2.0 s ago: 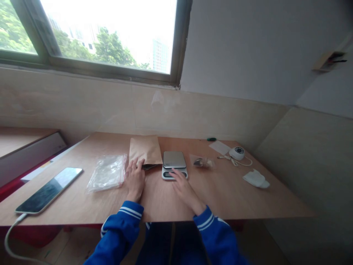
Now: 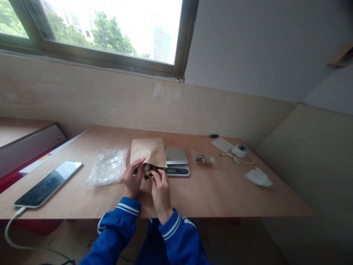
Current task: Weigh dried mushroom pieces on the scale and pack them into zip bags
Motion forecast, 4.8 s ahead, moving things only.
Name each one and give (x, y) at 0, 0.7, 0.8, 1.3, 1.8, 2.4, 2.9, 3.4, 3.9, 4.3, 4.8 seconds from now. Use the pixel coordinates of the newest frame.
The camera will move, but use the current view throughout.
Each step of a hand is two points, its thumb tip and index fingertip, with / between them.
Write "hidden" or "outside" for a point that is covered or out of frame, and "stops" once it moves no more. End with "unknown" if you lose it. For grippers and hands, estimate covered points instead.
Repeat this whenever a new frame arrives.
handful of dried mushroom pieces: (153, 170) (154, 173) (155, 174) (178, 155) (175, 155) stops
pale dried mushroom piece: (147, 169) (148, 176) (147, 179) (147, 189) (147, 189) (147, 189) (147, 189) (149, 187) (181, 158) stops
right hand: (155, 178)/(150, 171) (159, 179)/(153, 174) (161, 179)/(156, 175) (181, 158)/(179, 154) (178, 159)/(175, 152) (175, 162)/(172, 154) (169, 169)/(163, 165) (153, 191)/(149, 186) (184, 161)/(183, 159) (188, 174)/(181, 173) (189, 179)/(182, 182)

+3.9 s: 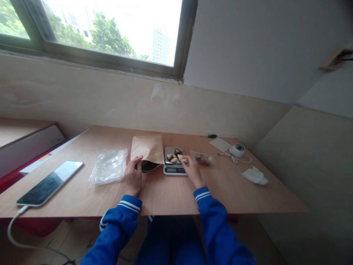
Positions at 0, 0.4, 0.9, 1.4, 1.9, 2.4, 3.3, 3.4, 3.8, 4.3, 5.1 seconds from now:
dark and tan dried mushroom pieces: hidden hidden hidden hidden hidden hidden (171, 161) (171, 155) (171, 152) stops
right hand: (183, 160)/(182, 159) (187, 173)/(181, 172) (188, 178)/(182, 180) (155, 184)/(148, 174) (147, 169)/(148, 164) (147, 170)/(148, 165) (171, 168)/(172, 163) (171, 159)/(173, 156) (171, 151)/(173, 150) (196, 169)/(193, 166) (197, 174)/(191, 173)

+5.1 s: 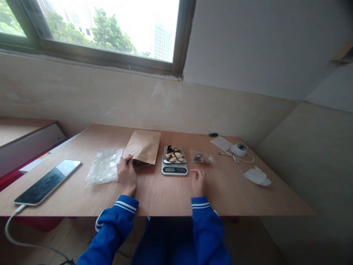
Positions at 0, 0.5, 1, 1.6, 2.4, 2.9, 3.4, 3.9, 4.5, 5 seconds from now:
clear zip bag with red seal: hidden (105, 165) (105, 166) (162, 156) (168, 161) (161, 170) stops
pale dried mushroom piece: (179, 156) (179, 156) (179, 156) (179, 156) (179, 156) (178, 155) (160, 165) hidden hidden hidden
left hand: (132, 160)/(133, 156) (126, 167)/(125, 157) (111, 165)/(111, 163) (158, 180)/(163, 170) (156, 169)/(156, 168) (152, 170)/(151, 169) stops
right hand: (196, 174)/(190, 173) (196, 173)/(190, 172) (195, 172)/(190, 170) (167, 169)/(163, 166) (178, 160)/(178, 164) (180, 158)/(181, 155) (176, 152)/(173, 146) (173, 160)/(172, 159) (175, 152)/(175, 150) (177, 154)/(177, 147)

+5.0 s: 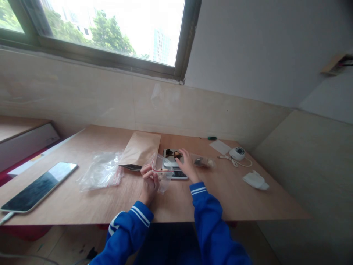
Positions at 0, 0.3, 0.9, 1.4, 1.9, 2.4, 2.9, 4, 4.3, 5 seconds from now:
clear zip bag with red seal: (163, 174) (164, 174) (162, 174) (162, 174) (161, 174) (162, 176) (168, 178) (175, 182) (176, 182) (167, 181)
dark and tan dried mushroom pieces: (169, 153) (169, 153) (169, 153) (170, 155) (158, 165) hidden hidden hidden hidden hidden
left hand: (155, 174)/(153, 174) (156, 174)/(154, 175) (154, 174)/(152, 175) (155, 175)/(152, 175) (154, 174)/(151, 174) (154, 175)/(153, 175) (155, 169)/(154, 165) (161, 170)/(161, 170) (161, 170)/(161, 170) (158, 175)/(159, 174)
right hand: (178, 157)/(178, 150) (175, 157)/(176, 153) (173, 151)/(170, 148) (170, 155)/(169, 153) (168, 156)/(165, 153) (166, 172)/(169, 165) (182, 174)/(176, 169) (195, 176)/(188, 174) (196, 176)/(190, 175) (165, 175)/(164, 176)

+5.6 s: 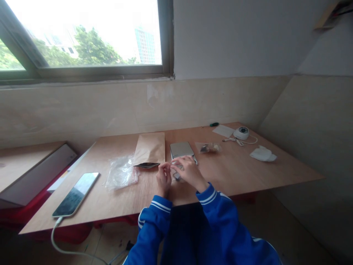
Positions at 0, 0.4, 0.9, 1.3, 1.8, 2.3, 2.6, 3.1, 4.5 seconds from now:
right hand: (172, 165)/(172, 164) (172, 164)/(171, 167) (171, 165)/(170, 168) (175, 164)/(171, 169) (173, 165)/(174, 166) (176, 164)/(175, 168) (174, 166)/(174, 166) (177, 164)/(174, 168) (187, 163)/(185, 167)

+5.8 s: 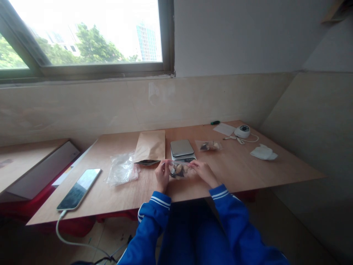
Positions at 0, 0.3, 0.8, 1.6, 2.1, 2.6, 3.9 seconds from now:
brown kraft paper pouch: (150, 147) (150, 147) (150, 147) (151, 146) (156, 148) stops
clear zip bag with red seal: (179, 170) (181, 170) (214, 162) (212, 151) stops
left hand: (167, 162)/(170, 163) (166, 163)/(171, 167) (171, 163)/(177, 168) (143, 159)/(147, 155) (152, 155)/(154, 151) (155, 158)/(157, 154) (151, 155)/(151, 152)
right hand: (190, 165)/(188, 166) (199, 164)/(194, 167) (223, 146)/(221, 150) (178, 160)/(174, 156) (161, 163)/(158, 159) (161, 164)/(160, 161) (158, 163)/(155, 157)

